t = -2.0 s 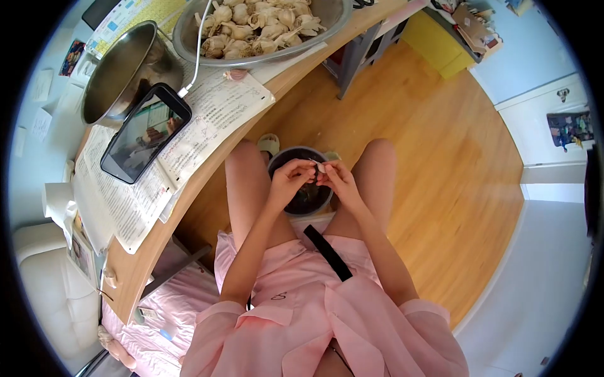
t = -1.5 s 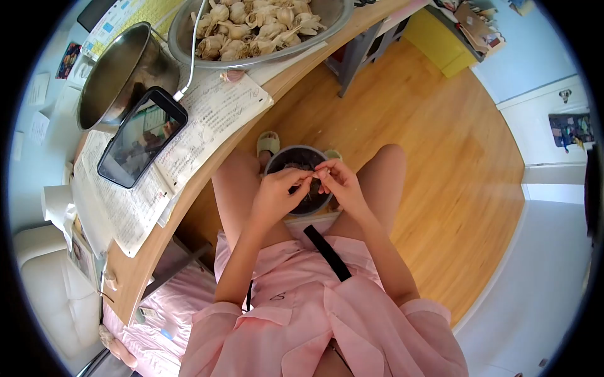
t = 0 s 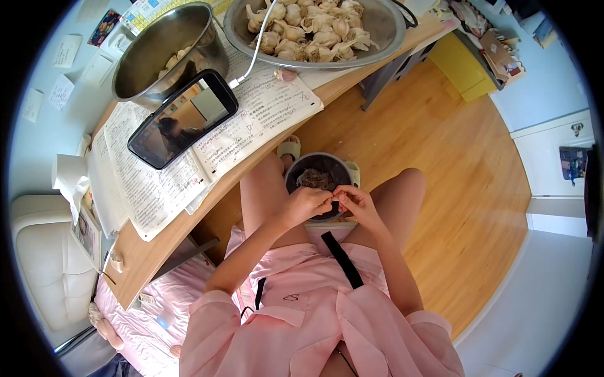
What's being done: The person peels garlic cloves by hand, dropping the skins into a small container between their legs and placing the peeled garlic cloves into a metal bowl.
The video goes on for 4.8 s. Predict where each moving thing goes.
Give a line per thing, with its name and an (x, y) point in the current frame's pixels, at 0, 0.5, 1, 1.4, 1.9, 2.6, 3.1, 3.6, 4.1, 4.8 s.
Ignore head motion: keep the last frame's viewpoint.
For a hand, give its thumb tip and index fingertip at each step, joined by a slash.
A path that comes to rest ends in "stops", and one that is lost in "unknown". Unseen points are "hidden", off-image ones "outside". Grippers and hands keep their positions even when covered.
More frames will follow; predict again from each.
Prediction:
garlic clove: (335, 197) (336, 197) (338, 197) (339, 197) (339, 185) (340, 183) (336, 188) stops
left hand: (330, 204)/(327, 201) (342, 198)/(336, 197) (340, 197)/(338, 199) (320, 180)/(319, 184) (323, 177)/(322, 177) (336, 184)/(336, 181) (333, 186)/(332, 187) (327, 188)/(329, 190) (331, 182)/(332, 182) (332, 187)/(333, 187)
right hand: (341, 194)/(334, 192) (342, 185)/(330, 182) (346, 189)/(330, 183) (347, 192)/(332, 180) (344, 188)/(341, 179) (344, 187)/(343, 179) (337, 193)/(337, 185) (338, 195)/(335, 187) (342, 189)/(340, 181) (339, 193)/(336, 185)

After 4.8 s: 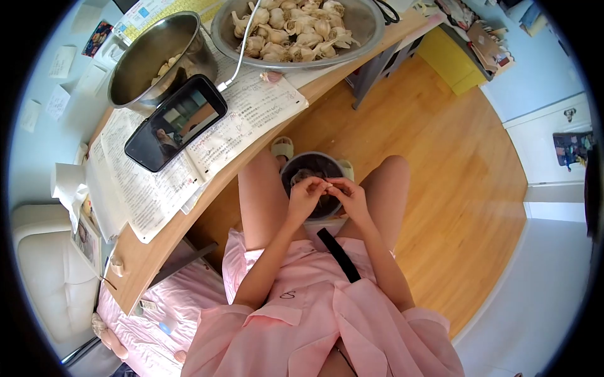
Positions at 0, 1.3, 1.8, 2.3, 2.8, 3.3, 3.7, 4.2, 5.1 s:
garlic clove: (328, 186) (334, 186) (332, 184) (331, 187) (340, 174) (330, 183) (329, 184) (331, 187) (336, 199)
left hand: (324, 184)/(325, 183) (327, 181)/(334, 173) (327, 189)/(330, 178) (322, 190)/(325, 183) (311, 182)/(311, 175) (324, 184)/(326, 178) (322, 185)/(323, 180) (323, 186)/(325, 181) (326, 205)/(324, 197)
right hand: (331, 189)/(328, 181) (338, 183)/(335, 178) (335, 189)/(335, 176) (331, 193)/(332, 183) (343, 178)/(339, 168) (328, 192)/(331, 179) (327, 193)/(330, 181) (329, 194)/(329, 184) (343, 199)/(333, 190)

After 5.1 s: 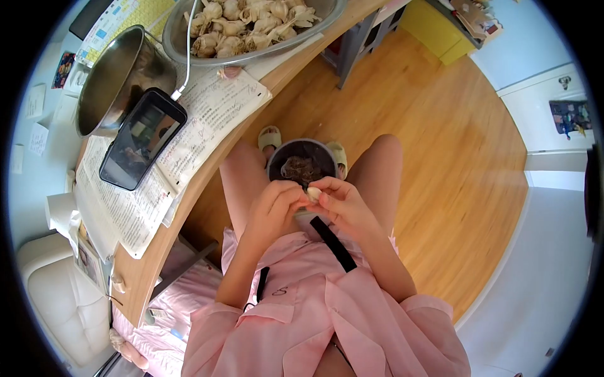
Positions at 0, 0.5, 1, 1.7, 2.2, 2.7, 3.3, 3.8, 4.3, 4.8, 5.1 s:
garlic clove: (314, 194) (337, 223) (345, 235) (331, 240) (329, 242) (329, 242) (330, 233) (329, 236) (333, 238) (327, 238) (329, 234)
left hand: (304, 201)/(300, 194) (299, 171)/(298, 168) (302, 170)/(298, 170) (317, 248)/(317, 234) (310, 249)/(307, 239) (311, 253)/(308, 241) (315, 245)/(306, 234) (315, 249)/(309, 242) (317, 251)/(319, 237) (321, 250)/(319, 242) (318, 248)/(315, 240)
right hand: (321, 193)/(310, 184) (350, 219)/(329, 207) (346, 259)/(338, 222) (318, 264)/(334, 228) (334, 251)/(333, 231) (336, 249)/(334, 229) (330, 249)/(335, 227) (324, 258)/(334, 229) (330, 261)/(339, 228) (326, 260)/(325, 225) (335, 251)/(325, 221)

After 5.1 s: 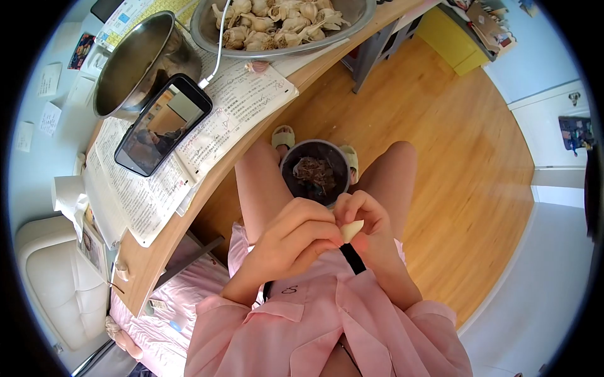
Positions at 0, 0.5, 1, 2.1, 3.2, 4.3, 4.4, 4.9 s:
left hand: (339, 244)/(339, 234) (331, 246)/(329, 237) (334, 248)/(332, 240) (327, 231)/(327, 235) (337, 235)/(335, 234) (334, 226)/(334, 215) stops
right hand: (357, 246)/(347, 218) (356, 245)/(347, 218) (365, 239)/(356, 216) (333, 248)/(353, 221) (338, 243)/(363, 215) (335, 236)/(362, 218) (338, 234)/(362, 218) (340, 232)/(361, 219)

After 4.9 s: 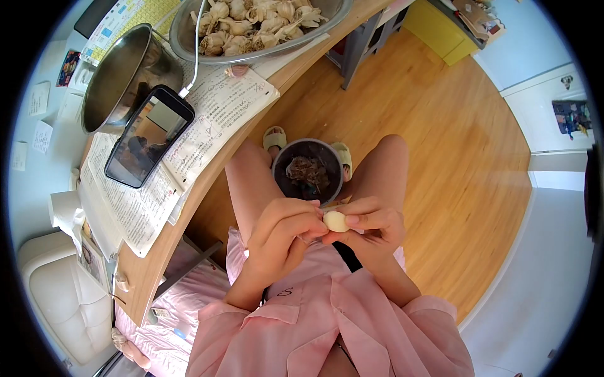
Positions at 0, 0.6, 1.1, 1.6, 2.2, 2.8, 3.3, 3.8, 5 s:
garlic clove: (336, 221) (335, 218) (336, 218) (335, 209) (332, 227) (336, 216) (331, 201) (324, 184) hidden
left hand: (324, 228)/(320, 219) (320, 227)/(318, 217) (321, 225)/(316, 217) (320, 219)/(319, 212) (317, 228)/(314, 217) (321, 224)/(319, 214) (313, 199)/(315, 189) (313, 179)/(315, 177) (306, 171)/(312, 175)
right hand: (327, 233)/(347, 219) (332, 224)/(347, 215) (334, 227)/(348, 216) (331, 218)/(346, 208) (336, 226)/(338, 224) (333, 227)/(344, 215) (333, 211)/(338, 199) (326, 187)/(323, 176) (266, 45)/(260, 29)

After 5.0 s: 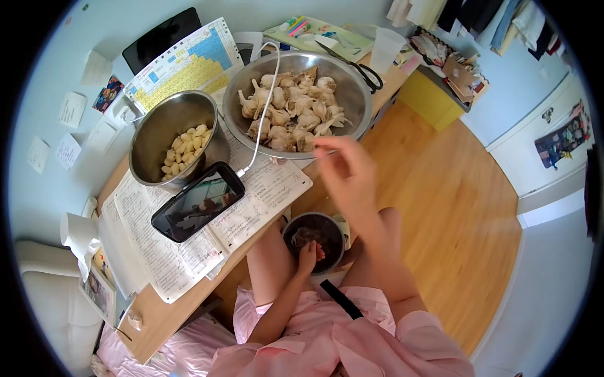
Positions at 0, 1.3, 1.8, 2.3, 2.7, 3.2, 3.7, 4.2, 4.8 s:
garlic clove: (279, 159) hidden (328, 216) (337, 248) (331, 253) (333, 251) (332, 251) (328, 248) (329, 240)
left hand: (315, 241)/(320, 245) (326, 251)/(329, 251) (325, 245)/(327, 239) (332, 252)/(336, 245) (329, 256)/(328, 253) (330, 249)/(329, 249) (329, 251)/(327, 247) (324, 247)/(323, 246) (319, 236)/(319, 234)
right hand: (321, 155)/(318, 142) (310, 173)/(294, 163) (336, 220)/(335, 207) (344, 251)/(340, 245) (338, 255)/(334, 253) (338, 251)/(332, 252) (337, 249)/(329, 252) (332, 251)/(328, 245) (331, 242)/(329, 238)

